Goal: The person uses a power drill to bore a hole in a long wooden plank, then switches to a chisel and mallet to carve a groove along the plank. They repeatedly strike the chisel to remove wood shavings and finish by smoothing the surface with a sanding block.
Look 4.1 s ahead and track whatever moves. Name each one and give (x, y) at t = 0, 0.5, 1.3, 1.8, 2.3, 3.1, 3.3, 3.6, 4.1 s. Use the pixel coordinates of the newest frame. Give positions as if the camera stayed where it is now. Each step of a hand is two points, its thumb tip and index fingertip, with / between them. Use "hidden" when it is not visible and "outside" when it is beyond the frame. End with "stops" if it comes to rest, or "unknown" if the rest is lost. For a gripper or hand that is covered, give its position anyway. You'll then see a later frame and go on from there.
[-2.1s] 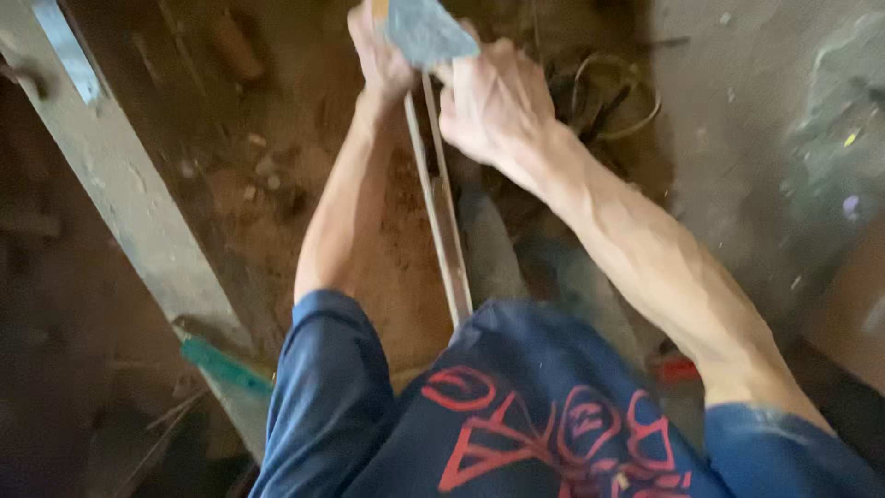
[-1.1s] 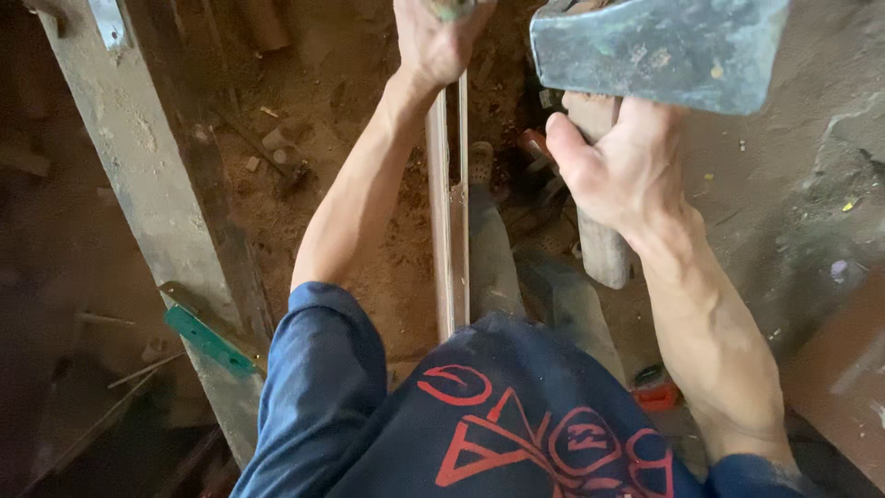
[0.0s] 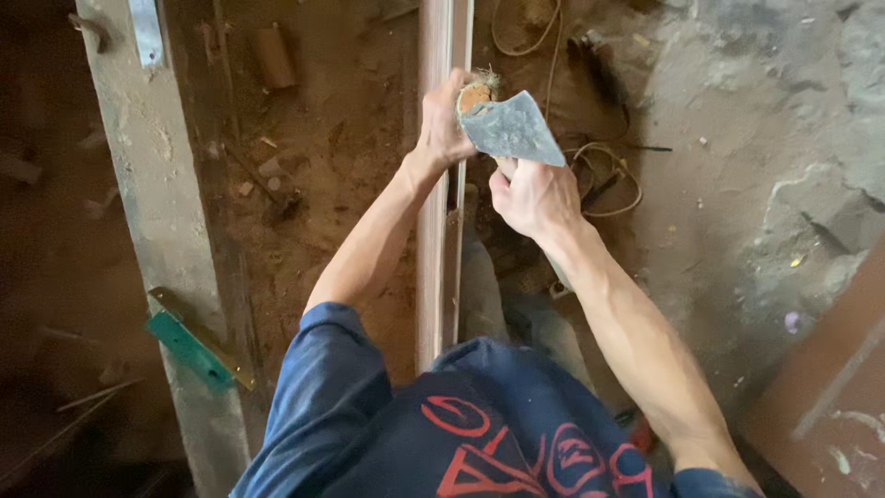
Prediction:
axe with wooden handle: (517, 141) (572, 170) (505, 316) (490, 305) (478, 298) (496, 284) (507, 296) (487, 276) (513, 302)
chisel with green-wrapped handle: (470, 108) (468, 75) (453, 233) (456, 215) (452, 213) (450, 183) (455, 206) (456, 202) (455, 223)
left hand: (503, 105)/(481, 81) (510, 68)/(497, 43) (476, 235)/(474, 230) (478, 214)/(474, 211) (470, 214)/(471, 211) (470, 202)/(470, 189) (466, 219)/(477, 210) (471, 217)/(472, 208) (463, 235)/(477, 228)
right hand: (503, 168)/(504, 136) (548, 187)/(553, 158) (488, 296)/(494, 284) (480, 294)/(485, 277) (490, 294)/(492, 279) (484, 273)/(493, 260) (491, 280)/(501, 268) (497, 261)/(499, 258) (496, 284)/(505, 275)

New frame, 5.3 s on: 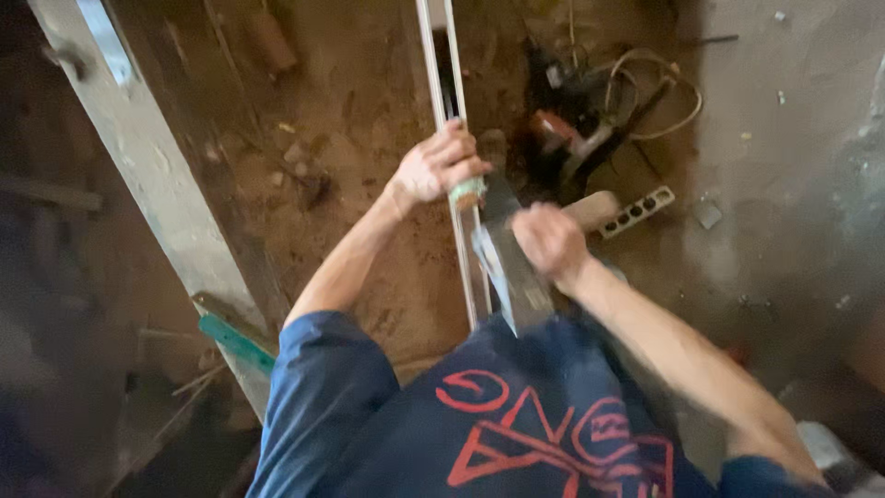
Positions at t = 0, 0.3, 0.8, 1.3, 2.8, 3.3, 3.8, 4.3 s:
axe with wooden handle: (519, 263) (520, 256) (571, 205) (586, 202) (609, 92) (597, 106) (614, 18) (566, 64)
chisel with green-wrapped handle: (460, 163) (461, 150) outside outside (447, 12) (452, 6) outside outside
left hand: (475, 173)/(483, 164) (476, 157)/(481, 149) outside outside outside unknown
right hand: (515, 224)/(517, 210) (517, 210)/(520, 199) (561, 208)/(569, 201) (575, 218)/(577, 205) (583, 106)/(604, 87) (564, 116)/(582, 96) (545, 23)/(567, 28) (541, 84)/(562, 54)

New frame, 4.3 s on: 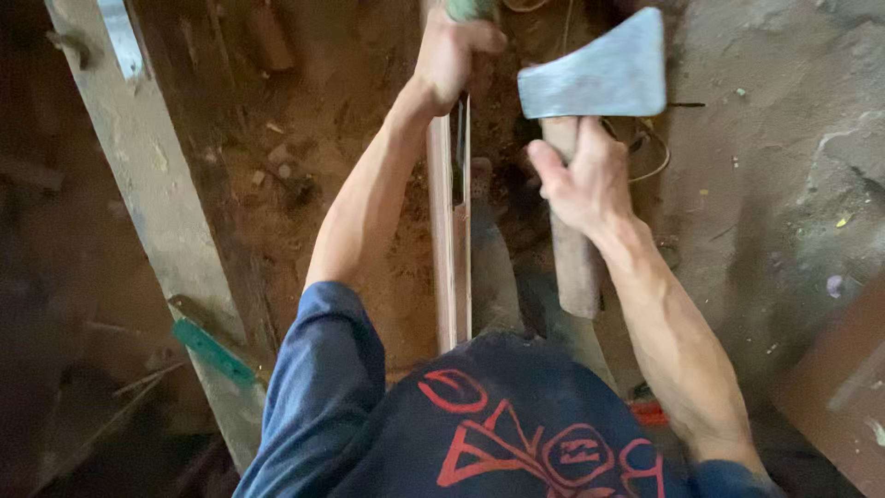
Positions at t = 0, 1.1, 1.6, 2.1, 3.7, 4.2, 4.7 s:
axe with wooden handle: (564, 130) (551, 140) (589, 156) (589, 165) (550, 153) (573, 202) (579, 208)
chisel with green-wrapped handle: (465, 53) (474, 155) (452, 64) (460, 51) hidden (421, 91) (441, 77)
left hand: (488, 35)/(481, 34) (500, 149)/(487, 152) (472, 60)/(467, 62) (492, 44)/(489, 33) unknown
right hand: (542, 144)/(561, 120) (528, 147)/(546, 121) (561, 162)/(578, 152) (552, 163)/(569, 155) (525, 161)/(539, 154) (549, 209)/(561, 199) (547, 205)/(564, 192)

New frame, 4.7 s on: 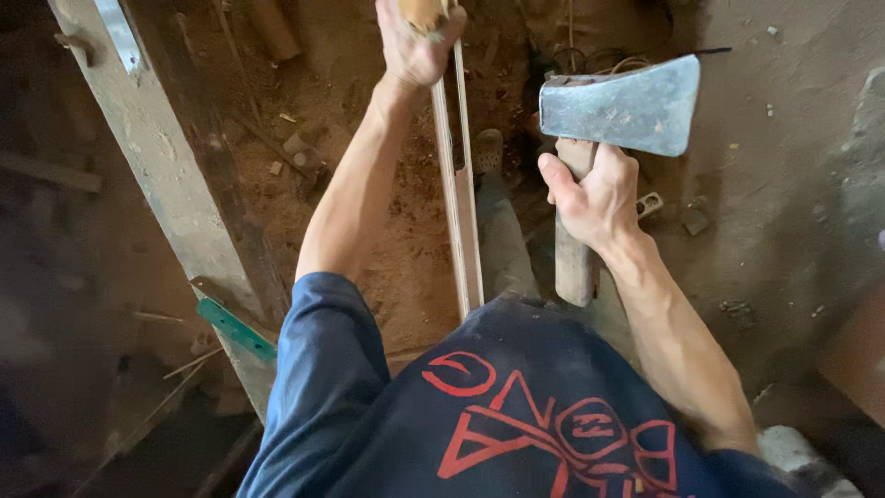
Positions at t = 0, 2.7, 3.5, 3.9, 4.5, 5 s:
axe with wooden handle: (581, 155) hidden (191, 129) (158, 153) (181, 185) (181, 185)
chisel with green-wrapped handle: (430, 30) (450, 77) (200, 210) (215, 235) (543, 84) (455, 86)
left hand: (469, 7)/(455, 3) (471, 63)/(468, 59) (199, 170)/(185, 188) (215, 197)/(202, 211) (470, 161)/(398, 114) (465, 174)/(423, 142)

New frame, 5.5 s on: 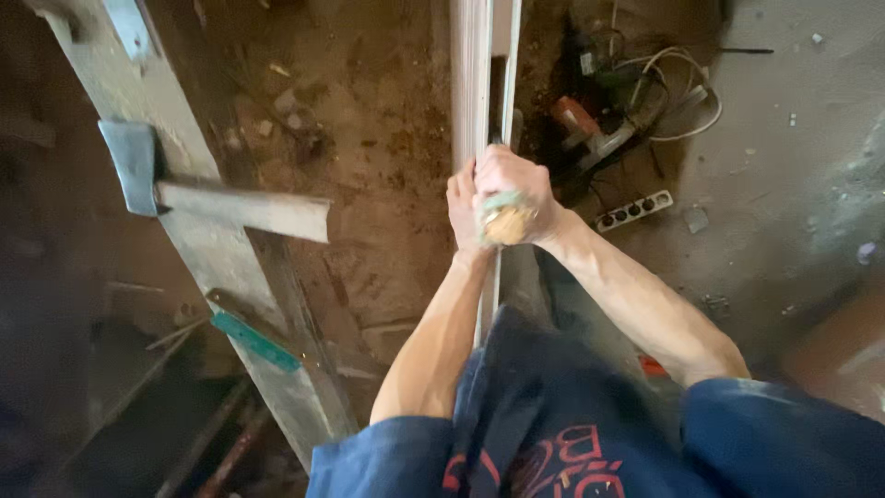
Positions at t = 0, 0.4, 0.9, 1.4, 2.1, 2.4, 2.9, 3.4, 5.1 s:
chisel with green-wrapped handle: (505, 205) (503, 240) (485, 230) (509, 183) (545, 128) (546, 210) (529, 121) (573, 93) (643, 46)
left hand: (505, 186)/(476, 157) (495, 196)/(468, 164) (496, 200)/(465, 166) (511, 195)/(484, 161) (517, 232)/(475, 190) (525, 229)/(481, 189) (524, 234)/(481, 191) (510, 234)/(472, 192) (515, 227)/(474, 181)
right hand: (470, 176)/(487, 193) (467, 214)/(486, 227) (458, 205)/(474, 220) (473, 158)/(483, 178) (507, 115)/(516, 122) (507, 165)/(511, 173) (510, 108)/(511, 123) (627, 38)/(617, 71) outside/(752, 20)

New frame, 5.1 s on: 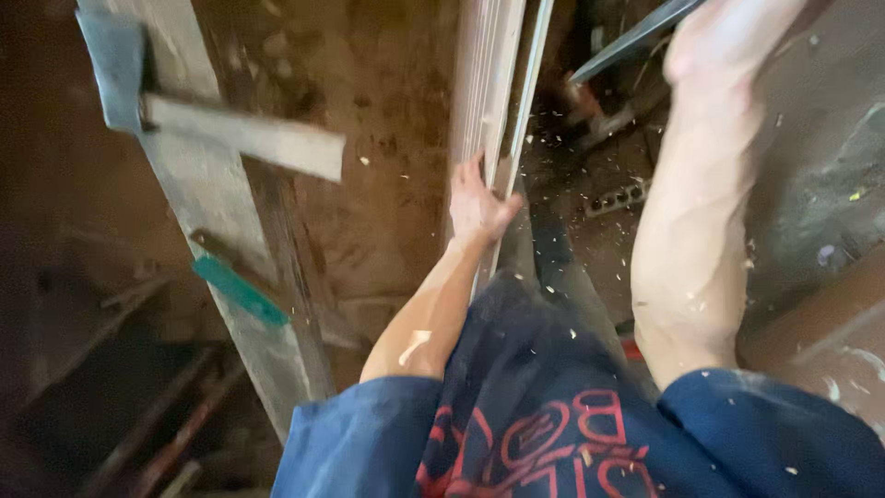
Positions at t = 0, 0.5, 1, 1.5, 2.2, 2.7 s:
chisel with green-wrapped handle: (671, 14) (534, 123) (539, 79) (555, 71) (583, 57) (344, 139)
left hand: (517, 197)/(480, 147) (507, 207)/(470, 162) (516, 208)/(479, 159) (515, 202)/(477, 157) (518, 186)/(480, 143) (480, 125)/(459, 102)
right hand: outside (508, 74)/(524, 92) (507, 80)/(520, 94) unknown

